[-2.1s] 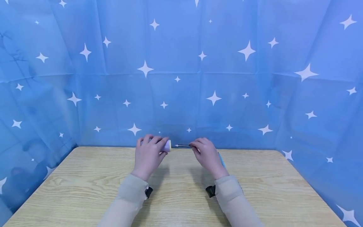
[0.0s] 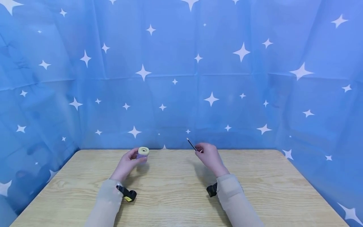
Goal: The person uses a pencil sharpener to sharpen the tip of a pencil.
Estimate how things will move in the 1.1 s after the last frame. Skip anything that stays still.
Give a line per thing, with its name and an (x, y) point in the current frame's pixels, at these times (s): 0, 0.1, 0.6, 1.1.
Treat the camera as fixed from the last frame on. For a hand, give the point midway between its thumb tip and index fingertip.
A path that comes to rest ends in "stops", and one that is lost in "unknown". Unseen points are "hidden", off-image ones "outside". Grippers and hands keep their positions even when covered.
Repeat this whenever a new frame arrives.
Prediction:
black pencil: (195, 148) (197, 150) (207, 160) (209, 165)
right hand: (199, 150) (200, 151) (210, 159) (214, 167)

